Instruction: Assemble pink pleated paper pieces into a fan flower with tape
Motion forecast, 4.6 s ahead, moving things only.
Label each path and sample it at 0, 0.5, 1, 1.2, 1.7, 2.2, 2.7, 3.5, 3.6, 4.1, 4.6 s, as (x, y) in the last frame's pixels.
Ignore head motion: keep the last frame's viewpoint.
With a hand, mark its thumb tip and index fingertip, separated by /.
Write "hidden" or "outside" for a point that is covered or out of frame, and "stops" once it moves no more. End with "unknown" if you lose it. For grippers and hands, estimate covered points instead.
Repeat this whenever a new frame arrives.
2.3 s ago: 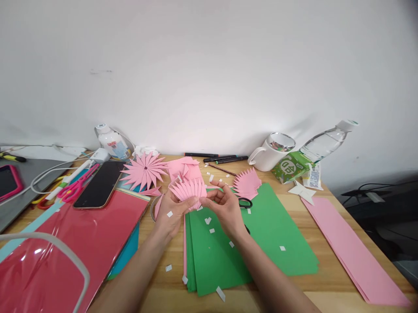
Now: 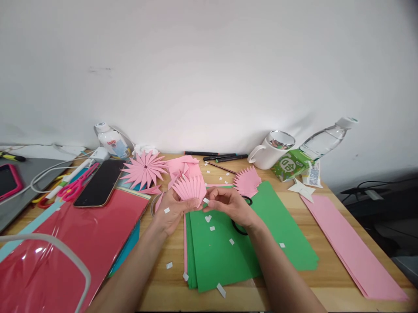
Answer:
pink pleated paper fan: (190, 189) (193, 193) (195, 195) (195, 195) (192, 191) stops
small white tape piece: (206, 201) (211, 198) (210, 197) (209, 197) (208, 196) (207, 192) (207, 193) (206, 195) hidden hidden hidden
left hand: (203, 200)/(199, 190) (207, 206)/(200, 186) (209, 214)/(202, 187) (209, 213)/(199, 184) (208, 207)/(199, 189) (205, 203)/(196, 185) (206, 204)/(198, 186) (205, 204)/(187, 174) (204, 202)/(185, 172) (201, 201)/(180, 171) (202, 203)/(184, 173)
right hand: (208, 205)/(211, 207) (213, 196)/(215, 205) (208, 202)/(217, 207) (206, 203)/(215, 205) (209, 193)/(213, 194) (210, 192)/(214, 191) (208, 193)/(211, 194) (205, 193)/(207, 200) (205, 192)/(205, 199) (206, 195)/(206, 198) (208, 196)/(204, 197)

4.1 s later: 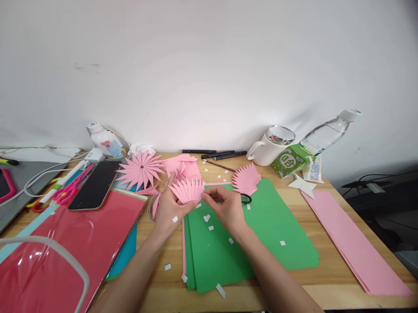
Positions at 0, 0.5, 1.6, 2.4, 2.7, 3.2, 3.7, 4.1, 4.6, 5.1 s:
pink pleated paper fan: (187, 191) (188, 192) (187, 191) (187, 190) (187, 191) (186, 189) (176, 183) (181, 188) (181, 189) (183, 191)
left hand: (199, 201)/(177, 170) (200, 203)/(181, 172) (202, 203)/(188, 176) (197, 203)/(178, 172) (198, 202)/(178, 172) (200, 201)/(189, 179) (193, 192)/(185, 183) (197, 198)/(191, 189) (197, 199)/(193, 191) (200, 202)/(195, 192)
right hand: (204, 195)/(203, 198) (206, 196)/(202, 196) (205, 197)/(199, 197) (205, 195)/(201, 196) (203, 194)/(202, 197) (207, 189)/(206, 195) (197, 199)/(200, 202) (194, 204)/(198, 196) (194, 208)/(196, 191) (195, 210)/(198, 201)

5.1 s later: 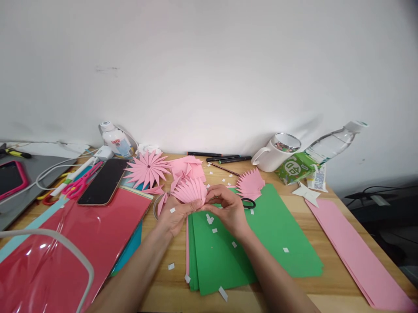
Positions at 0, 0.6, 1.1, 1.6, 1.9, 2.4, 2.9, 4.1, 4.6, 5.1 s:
pink pleated paper fan: (191, 191) (194, 192) (199, 196) (197, 193) (197, 192) (197, 192) (181, 183) (165, 177) (185, 186) (187, 185)
folded pink paper petal: hidden hidden hidden hidden hidden hidden hidden (196, 183) (207, 191) (214, 189)
left hand: (207, 203)/(202, 193) (208, 205)/(202, 195) (214, 211)/(208, 200) (212, 209)/(205, 195) (212, 208)/(207, 196) (212, 208)/(206, 193) (197, 191)/(186, 182) (183, 183)/(175, 179) (204, 195)/(195, 181) (204, 195)/(197, 189)
right hand: (202, 210)/(205, 201) (208, 198)/(212, 196) (214, 189)/(212, 196) (206, 199)/(206, 189) (203, 198)/(206, 198) (205, 196)/(208, 199) (208, 194)/(207, 180) (203, 184)/(203, 186) (209, 190)/(207, 187) (212, 187)/(207, 183)

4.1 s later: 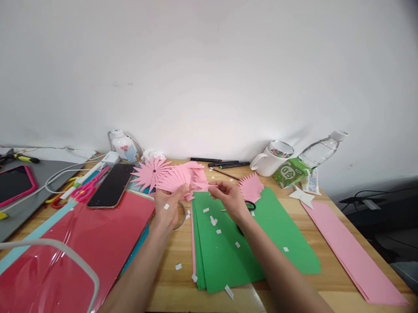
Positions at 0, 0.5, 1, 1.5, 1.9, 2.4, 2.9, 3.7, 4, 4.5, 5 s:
pink pleated paper fan: (174, 179) (192, 187) (194, 187) (193, 188) (192, 188) (192, 188) (194, 187) stops
folded pink paper petal: (201, 186) (212, 192) (218, 191) (212, 190) stops
left hand: (191, 184)/(183, 181) (210, 195)/(200, 183) (210, 196)/(203, 191) (212, 198)/(203, 188) (209, 196)/(201, 186) (207, 195)/(200, 186) (209, 196)/(203, 189) (209, 194)/(201, 184) (210, 196)/(203, 188) (209, 194)/(203, 187) (211, 197)/(203, 184)
right hand: (208, 187)/(207, 188) (214, 191)/(212, 189) (217, 188)/(211, 186) (213, 193)/(210, 193) (213, 193)/(212, 193) (212, 194)/(212, 193) (213, 193)/(212, 193) (209, 200)/(210, 192) stops

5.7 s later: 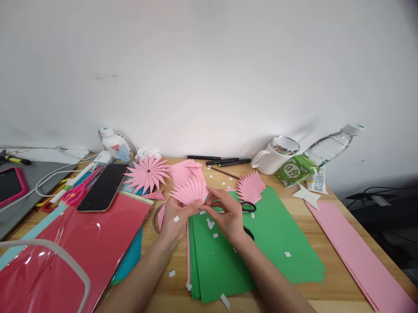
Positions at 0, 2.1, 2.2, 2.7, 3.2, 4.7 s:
pink pleated paper fan: (190, 191) (195, 197) (195, 196) (201, 216) (197, 213) (202, 194)
left hand: (207, 203)/(201, 194) (210, 212)/(198, 185) (210, 212)/(200, 186) (195, 214)/(189, 191) (195, 207)/(182, 186) (212, 208)/(204, 196)
right hand: (203, 205)/(204, 187) (207, 199)/(212, 209) (207, 198)/(213, 210) (208, 210)/(209, 196) (212, 206)/(209, 197) (214, 203)/(210, 190)

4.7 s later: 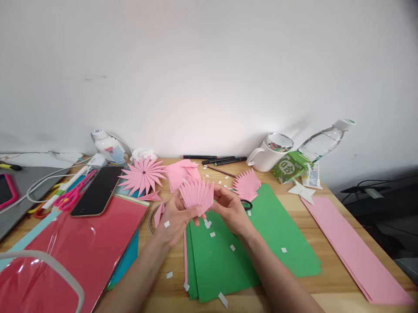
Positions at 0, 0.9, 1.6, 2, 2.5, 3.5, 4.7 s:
pink pleated paper fan: (197, 195) (190, 199) (200, 223) (199, 223) (200, 223) (199, 223) (202, 227)
left hand: (207, 209)/(199, 197) (195, 201)/(168, 173) (189, 219)/(199, 205) (189, 220)/(198, 206) (189, 219)/(196, 204) (188, 216)/(197, 203) (191, 218)/(201, 207)
right hand: (208, 203)/(205, 191) (210, 195)/(208, 194) (207, 206)/(206, 201) (208, 205)/(204, 205) (210, 203)/(205, 206) (207, 202)/(203, 208) (217, 212)/(213, 218)

